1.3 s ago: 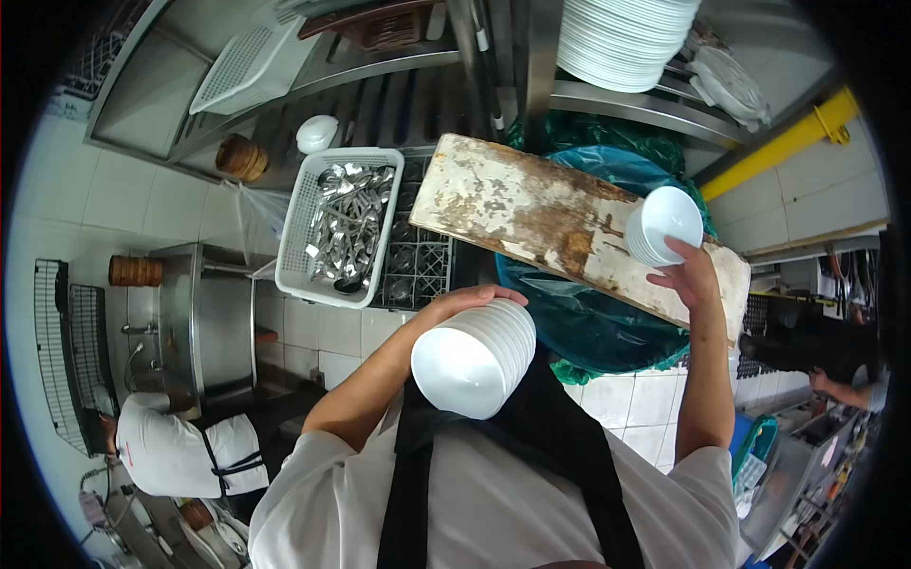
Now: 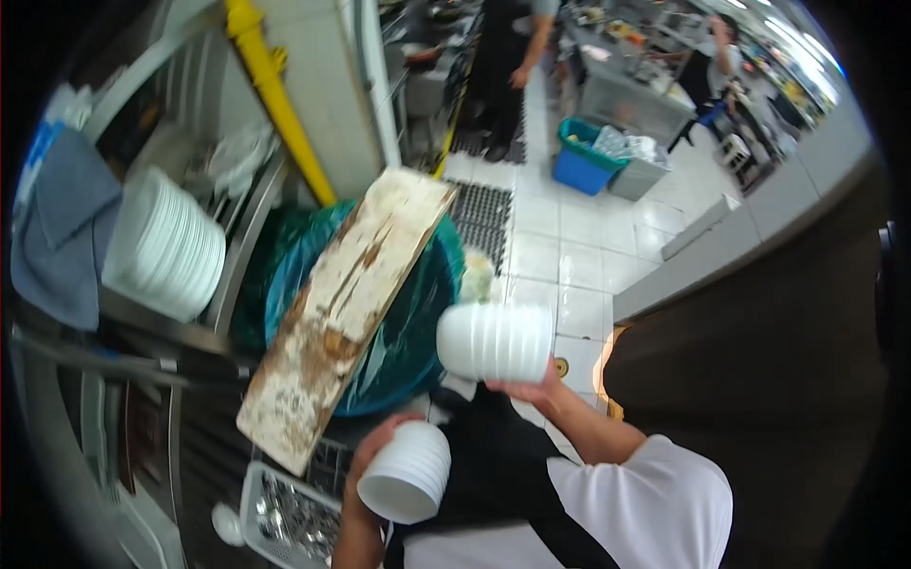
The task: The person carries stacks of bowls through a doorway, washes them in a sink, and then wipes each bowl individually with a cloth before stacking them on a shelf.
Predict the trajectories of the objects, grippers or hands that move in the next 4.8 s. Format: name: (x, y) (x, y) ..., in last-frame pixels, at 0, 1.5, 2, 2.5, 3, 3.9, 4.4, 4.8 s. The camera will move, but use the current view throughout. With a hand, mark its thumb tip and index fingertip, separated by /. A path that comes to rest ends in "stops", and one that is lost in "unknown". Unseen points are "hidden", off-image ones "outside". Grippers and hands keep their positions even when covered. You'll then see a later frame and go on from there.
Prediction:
stack of white bowls: (406, 471) (710, 311) (741, 289) (778, 314) (802, 348) (825, 366) (824, 368) (825, 376)
stack of white bowls: (495, 341) (766, 273) (813, 372) (829, 457) (821, 466) (818, 417) (820, 395) (817, 397)
dark brown curtain: (762, 377) (830, 325) (821, 395) (809, 456) (819, 449) hidden hidden hidden
left hand: (390, 426)/(418, 414) (726, 295)/(718, 312) (757, 287)/(750, 304) (788, 315)/(781, 331) (809, 355)/(805, 364) (833, 360)/(821, 376) (827, 363)/(823, 375) (828, 370)/(823, 380)
right hand: (530, 333)/(497, 323) (768, 285)/(764, 268) (812, 378)/(815, 368) (827, 456)/(829, 455) (819, 461)/(820, 469) (818, 423)/(819, 417) (821, 400)/(820, 394) (818, 402)/(816, 395)

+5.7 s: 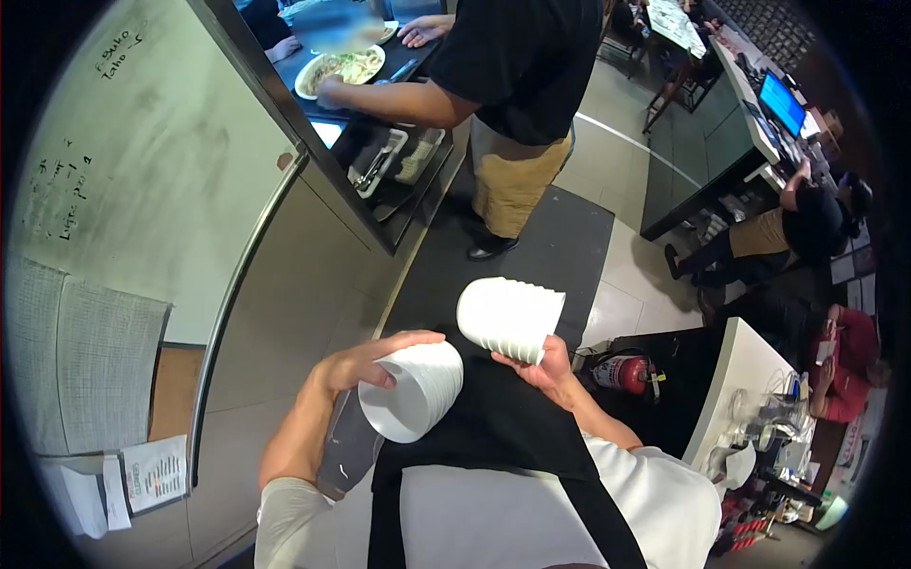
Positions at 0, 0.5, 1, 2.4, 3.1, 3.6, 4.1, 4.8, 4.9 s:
stack of white bowls: (411, 390) (358, 411) (352, 403) (347, 388) (346, 395) (351, 393) (350, 392) (350, 383) (351, 384)
stack of white bowls: (510, 319) (461, 361) (459, 353) (459, 345) (445, 348) (450, 346) (451, 346) (454, 339) (455, 339)
left hand: (381, 390)/(437, 335) (333, 404)/(394, 370) (326, 398)/(387, 358) (322, 381)/(381, 341) (316, 390)/(377, 347) (322, 387)/(382, 346) (325, 387)/(386, 344) (325, 378)/(382, 336) (325, 378)/(383, 336)
right hand: (532, 329)/(508, 309) (480, 383)/(467, 349) (476, 378)/(462, 342) (477, 363)/(458, 335) (467, 368)/(449, 335) (468, 372)/(452, 335) (474, 369)/(452, 337) (477, 356)/(454, 332) (479, 356)/(455, 331)

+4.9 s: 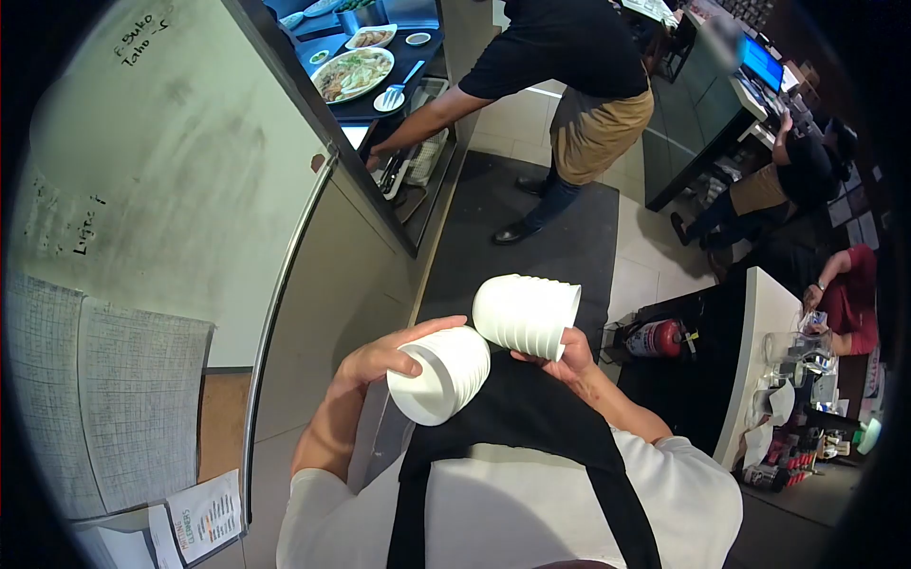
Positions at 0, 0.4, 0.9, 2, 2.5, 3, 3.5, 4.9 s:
stack of white bowls: (440, 374) (451, 374) (472, 361) (469, 369) (463, 372) (457, 375) (449, 368) (490, 168)
stack of white bowls: (525, 316) (530, 316) (556, 316) hidden (549, 321) (542, 325) (538, 325) (545, 156)
left hand: (417, 371)/(461, 322) (426, 372)/(468, 319) (456, 362)/(497, 317) (448, 363)/(490, 317) (441, 366)/(486, 321) (432, 371)/(479, 325) (425, 359)/(473, 318) (475, 162)/(484, 159)
right hand: (553, 328)/(522, 309) (556, 331)/(529, 305) (569, 337)/(549, 312) unknown

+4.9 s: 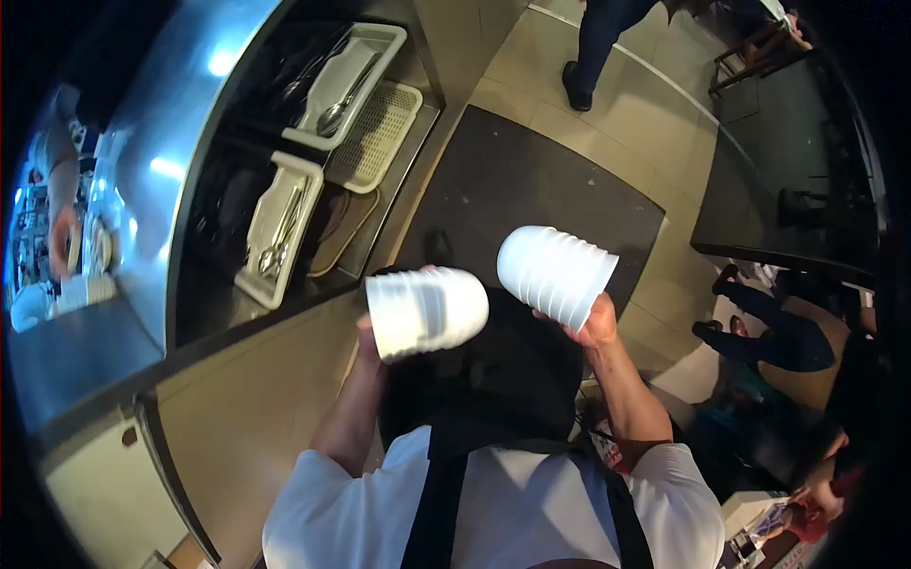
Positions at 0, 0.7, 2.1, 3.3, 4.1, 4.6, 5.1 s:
stack of white bowls: (426, 312) (362, 161) (356, 154) hidden hidden hidden hidden
stack of white bowls: (557, 275) (430, 130) (373, 125) hidden hidden hidden hidden
left hand: (392, 305)/(425, 270) (352, 174)/(362, 150) (362, 154)/(357, 155) (410, 528)/(416, 525) outside outside outside
right hand: (581, 288)/(557, 258) (436, 137)/(427, 123) (402, 112)/(398, 114) (405, 450)/(410, 437) outside outside outside

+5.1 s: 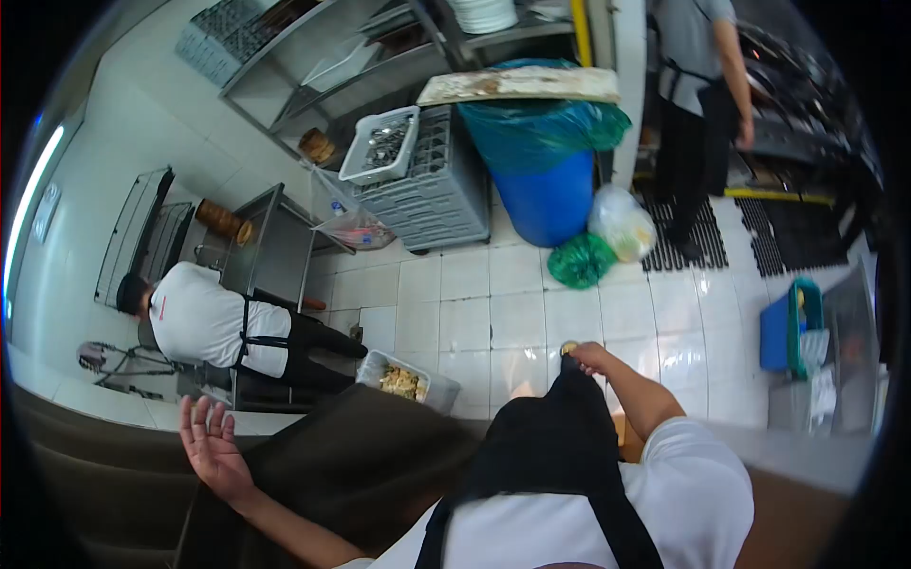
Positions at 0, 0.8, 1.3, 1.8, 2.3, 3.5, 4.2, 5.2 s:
dark brown curtain: (306, 477) (308, 89) stops
left hand: (198, 426)/(188, 396) (463, 423)/(470, 431) (342, 267)/(343, 274) (325, 279)/(329, 288) (282, 280)/(285, 285) (159, 295)/(151, 300) (159, 287)/(160, 295) unknown
right hand: (566, 351)/(570, 356) (453, 238)/(454, 241) (429, 201)/(433, 206) (335, 218)/(339, 223) (275, 246)/(278, 252) (149, 298)/(148, 296) (154, 296)/(154, 298) unknown

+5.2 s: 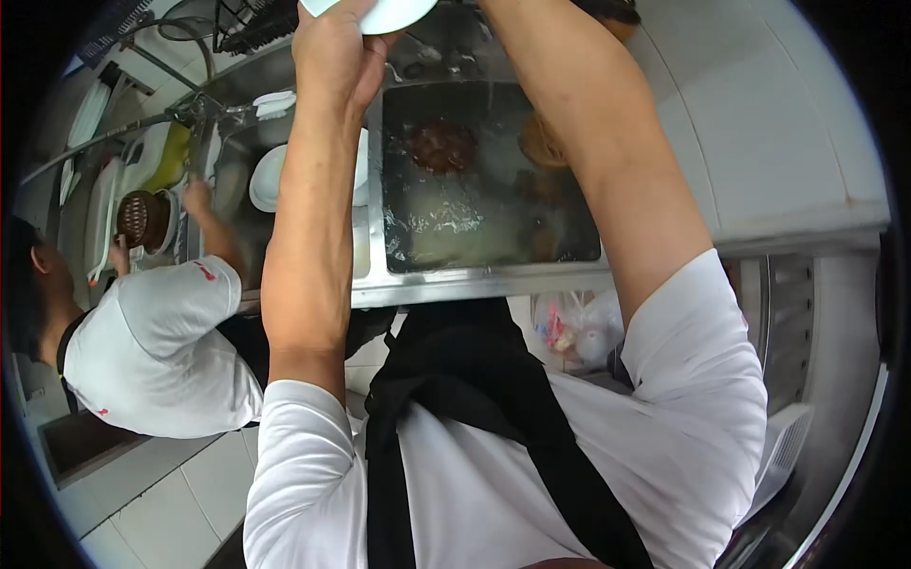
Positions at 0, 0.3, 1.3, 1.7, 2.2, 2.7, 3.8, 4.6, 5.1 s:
stack of small shallow white bowls: hidden hidden (594, 491) (595, 492) (595, 503) outside outside outside outside

